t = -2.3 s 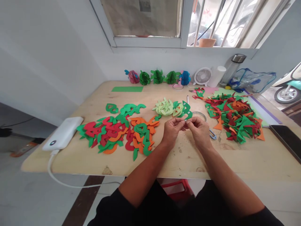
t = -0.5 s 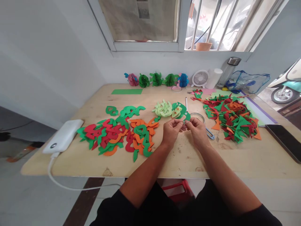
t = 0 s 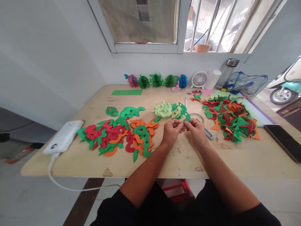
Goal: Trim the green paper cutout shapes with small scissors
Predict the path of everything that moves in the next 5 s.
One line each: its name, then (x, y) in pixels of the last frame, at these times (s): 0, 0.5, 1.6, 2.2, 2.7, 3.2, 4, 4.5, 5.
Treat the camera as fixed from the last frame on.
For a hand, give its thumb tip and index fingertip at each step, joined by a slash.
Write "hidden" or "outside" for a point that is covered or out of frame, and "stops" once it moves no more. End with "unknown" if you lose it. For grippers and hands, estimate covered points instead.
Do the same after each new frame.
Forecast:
small scissors with blue handles: (208, 133) (208, 133) (208, 133) (208, 133) (208, 133) (208, 133) (208, 133) (208, 133) (202, 126)
green paper cutout: (184, 112) (184, 112) (187, 113) (189, 113) (183, 116) (179, 115) (178, 114) (181, 118) (175, 131)
left hand: (185, 123)/(183, 125) (184, 123)/(183, 124) (181, 120)/(181, 123) (182, 121)/(181, 116) (170, 118)/(170, 114) (178, 121)/(177, 115) (178, 120)/(175, 119) (186, 126)/(182, 122) (179, 122)/(178, 119)
right hand: (184, 122)/(186, 126) (186, 121)/(186, 125) (187, 119)/(186, 125) (189, 118)/(188, 124) (183, 121)/(183, 127) (181, 123)/(182, 130) (182, 124)/(181, 128) (191, 118)/(188, 120) (201, 126)/(201, 123)

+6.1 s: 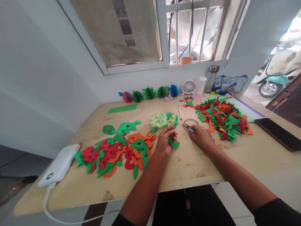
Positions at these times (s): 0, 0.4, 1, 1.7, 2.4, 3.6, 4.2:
small scissors with blue handles: (190, 129) (192, 127) (194, 127) (196, 122) (191, 127) (194, 125) (190, 127)
thin roll of white tape: (190, 125) (188, 125) (185, 133) (185, 133) (187, 139) stops
green paper cutout: (174, 143) (174, 142) (172, 136) (172, 134) hidden hidden (177, 137)
left hand: (175, 131)/(175, 128) (178, 131)/(177, 128) (180, 132)/(181, 129) (180, 132)/(179, 132) (182, 133)/(183, 131) (178, 131)/(179, 132) (183, 134)/(182, 135)

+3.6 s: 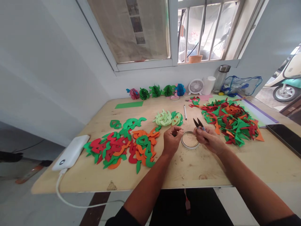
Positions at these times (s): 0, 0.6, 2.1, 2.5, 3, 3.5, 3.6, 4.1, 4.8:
small scissors with blue handles: (200, 126) (195, 128) (194, 128) (184, 130) (181, 134) (182, 133) (182, 134) (182, 135) (186, 128)
green paper cutout: hidden (181, 137) (175, 137) (174, 136) (173, 135) (170, 134) (170, 133) (169, 132) (174, 131)
left hand: (183, 131)/(183, 132) (188, 135)/(186, 136) (172, 125)/(173, 123) (171, 123)/(175, 120) (171, 124)/(176, 121) (164, 123)/(168, 120) (164, 123)/(168, 120) (163, 122)/(167, 119) (170, 123)/(174, 120)
right hand: (196, 131)/(193, 134) (192, 132)/(191, 135) (188, 132)/(189, 136) (177, 133)/(177, 135) (176, 138)/(174, 137) (177, 136)/(177, 138) (177, 137)/(177, 139) (177, 138)/(177, 139) (181, 133)/(184, 136)

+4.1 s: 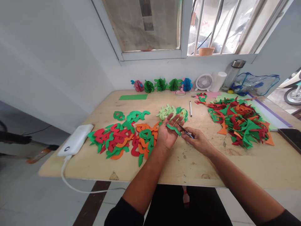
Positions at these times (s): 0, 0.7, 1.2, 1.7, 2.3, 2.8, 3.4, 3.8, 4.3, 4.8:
small scissors with blue handles: (187, 132) (193, 126) (196, 125) (196, 125) (195, 125) (195, 125) (194, 126) (192, 127) stops
green paper cutout: (174, 129) (179, 128) (181, 122) (182, 122) (181, 121) (181, 121) (180, 122) (179, 125) stops
left hand: (168, 118)/(173, 115) (176, 120)/(180, 116) (181, 124)/(182, 117) (182, 122)/(181, 116) (176, 119)/(178, 117) (176, 120)/(178, 117) (174, 123)/(176, 118) (173, 124)/(174, 119) (178, 125)/(179, 120) (181, 123)/(178, 120)
right hand: (182, 136)/(181, 137) (187, 130)/(189, 134) (190, 128)/(193, 131) (190, 127)/(193, 131) (189, 128)/(192, 131) (189, 128)/(191, 132) (188, 129)/(189, 132) (185, 131)/(187, 133) stops

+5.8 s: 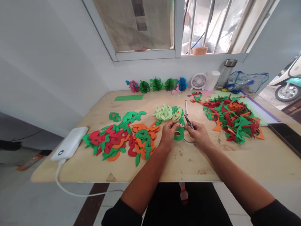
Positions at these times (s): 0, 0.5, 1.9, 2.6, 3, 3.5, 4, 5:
left hand: (182, 123)/(181, 123) (182, 126)/(182, 126) (187, 128)/(186, 126) (187, 128)/(186, 126) (186, 127)/(185, 126) (183, 127)/(183, 127) (182, 127)/(183, 126) (185, 126)/(184, 127)

